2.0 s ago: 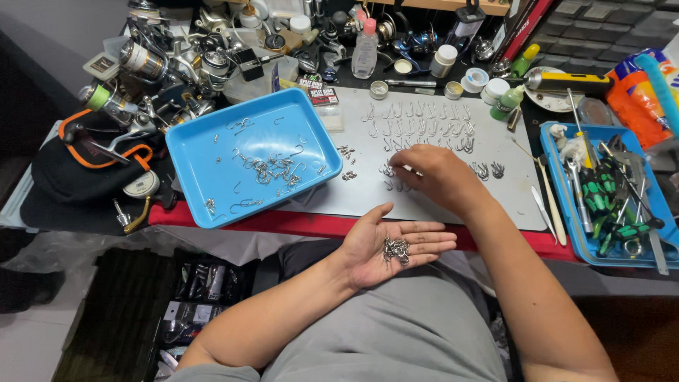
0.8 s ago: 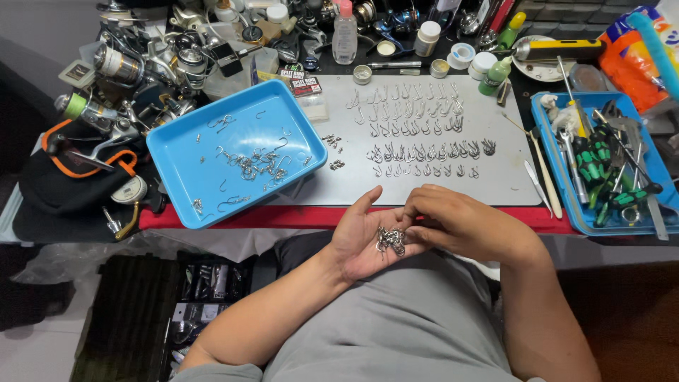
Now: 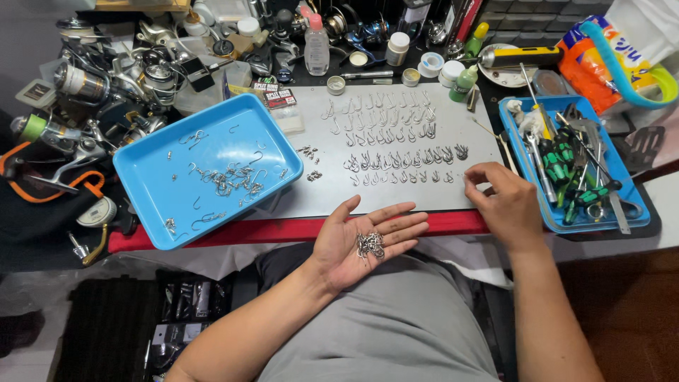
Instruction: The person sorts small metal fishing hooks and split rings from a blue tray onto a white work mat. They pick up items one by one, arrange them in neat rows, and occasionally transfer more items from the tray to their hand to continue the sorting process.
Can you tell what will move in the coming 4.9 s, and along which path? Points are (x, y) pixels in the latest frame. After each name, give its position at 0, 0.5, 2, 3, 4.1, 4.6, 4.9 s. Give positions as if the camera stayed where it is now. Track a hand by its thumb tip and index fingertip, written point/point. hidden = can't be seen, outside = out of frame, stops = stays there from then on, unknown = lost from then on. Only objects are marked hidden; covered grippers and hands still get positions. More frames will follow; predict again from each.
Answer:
left hand: (357, 196)/(413, 206) (356, 194)/(415, 206) (357, 201)/(402, 210) (348, 194)/(388, 209) (350, 197)/(395, 201) (352, 199)/(396, 205) (351, 201)/(394, 207)
right hand: (464, 180)/(467, 176) (416, 215)/(414, 202) (325, 177)/(316, 173) (365, 238)/(377, 232) (339, 139)/(335, 139) (335, 161)/(325, 159) (323, 169)/(316, 170)

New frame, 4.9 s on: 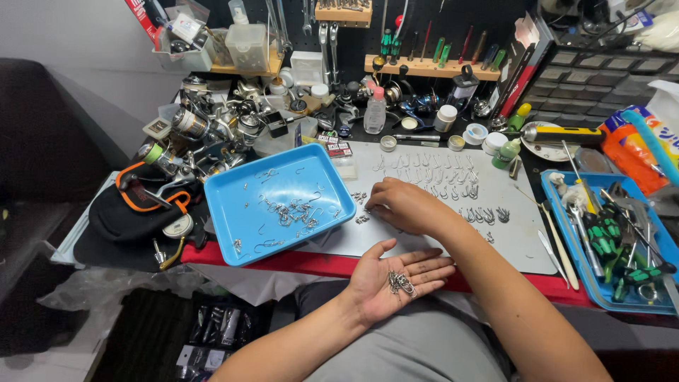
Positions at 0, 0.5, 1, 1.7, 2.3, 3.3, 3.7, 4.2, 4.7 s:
small metal fishing hook: hidden hidden hidden hidden hidden (406, 247) (513, 224) (491, 231) (495, 220)
left hand: (399, 242)/(439, 253) (390, 233)/(436, 250) (394, 237)/(416, 255) (394, 232)/(429, 253) (393, 232)/(417, 246) (392, 235)/(435, 248) (400, 238)/(443, 252) stops
right hand: (374, 211)/(367, 211) (417, 273)/(419, 272) (403, 282)/(407, 272) (408, 269)/(409, 266) (403, 254)/(410, 255) (409, 246)/(408, 243) (520, 227)/(527, 233) (491, 230)/(494, 226) (494, 216)/(498, 220)

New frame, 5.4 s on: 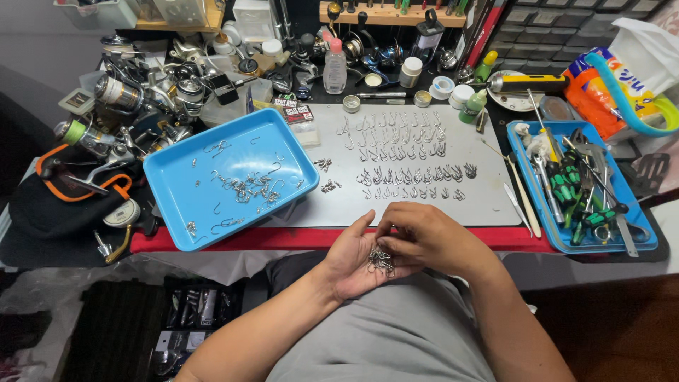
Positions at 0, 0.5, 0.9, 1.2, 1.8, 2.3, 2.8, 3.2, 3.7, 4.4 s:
bunch of small metal hooks and swivels: (380, 260) (378, 257) (378, 255) (376, 254) (379, 258) (376, 254) (372, 248) (353, 238) (357, 236) (377, 255)
small metal fishing hook: hidden (401, 215) (464, 186) (447, 192) hidden hidden hidden hidden hidden hidden
small metal swivel: hidden hidden hidden hidden hidden (404, 211) (387, 167) (325, 162) hidden hidden
left hand: (372, 207)/(418, 232) (374, 209)/(424, 234) (370, 208)/(424, 230) (368, 207)/(422, 229) (370, 207)/(417, 230) (372, 208)/(422, 231) (368, 216)/(401, 206) (348, 207)/(370, 189) (348, 201)/(383, 185) (372, 207)/(418, 227)
right hand: (381, 241)/(384, 238) (405, 216)/(400, 214) (462, 185)/(466, 180) (445, 194)/(448, 191) (384, 241)/(382, 234) (406, 214)/(406, 212) (391, 168)/(391, 167) (333, 162)/(333, 160) (377, 210)/(366, 205) (386, 243)/(388, 238)

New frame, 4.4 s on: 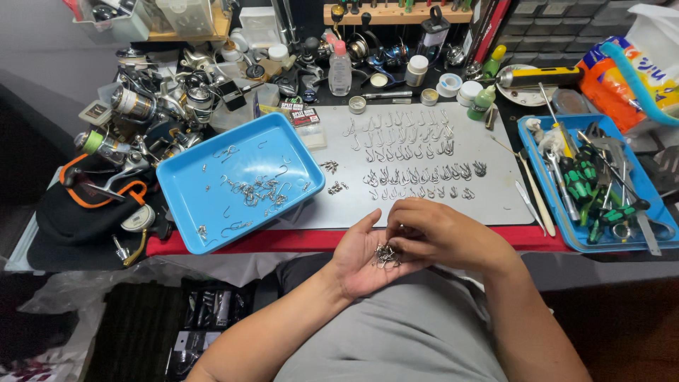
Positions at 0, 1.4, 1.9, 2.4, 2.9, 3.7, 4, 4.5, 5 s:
bunch of small metal hooks and swivels: (385, 255) (381, 252) (382, 251) (383, 254) (384, 255) (381, 250) stops
small metal fishing hook: hidden hidden hidden hidden (409, 233) (437, 178) hidden hidden hidden
left hand: (379, 207)/(425, 226) (380, 211)/(427, 223) (380, 211)/(427, 223) (377, 210)/(418, 226) (382, 210)/(425, 232) (392, 242)/(420, 215) (383, 220)/(412, 199) (368, 205)/(411, 206) (372, 207)/(411, 212)
right hand: (393, 243)/(394, 238) (458, 177)/(455, 167) (452, 176)/(453, 169) (398, 248)/(393, 245) (414, 237)/(413, 234) (439, 177)/(443, 174) (433, 190)/(431, 180) (390, 250)/(392, 246) (396, 243)/(401, 241)

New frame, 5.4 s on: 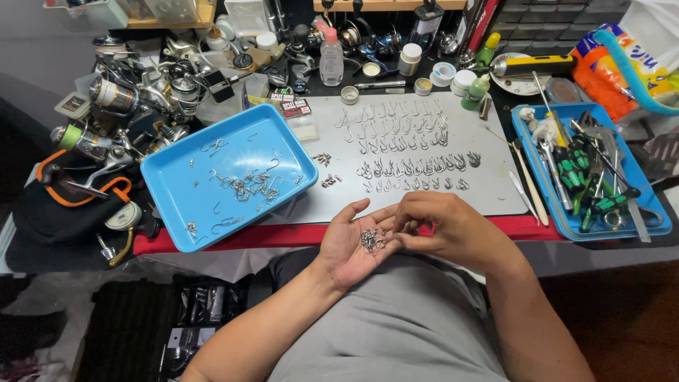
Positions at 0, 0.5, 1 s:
bunch of small metal hooks and swivels: (371, 240) (370, 241) (356, 233)
small metal fishing hook: (392, 235) (486, 173) (441, 183)
left hand: (365, 201)/(406, 206) (372, 204)/(412, 205) (345, 201)/(381, 187)
right hand: (393, 237)/(403, 235) (493, 177)/(483, 175) (442, 190)/(441, 183)

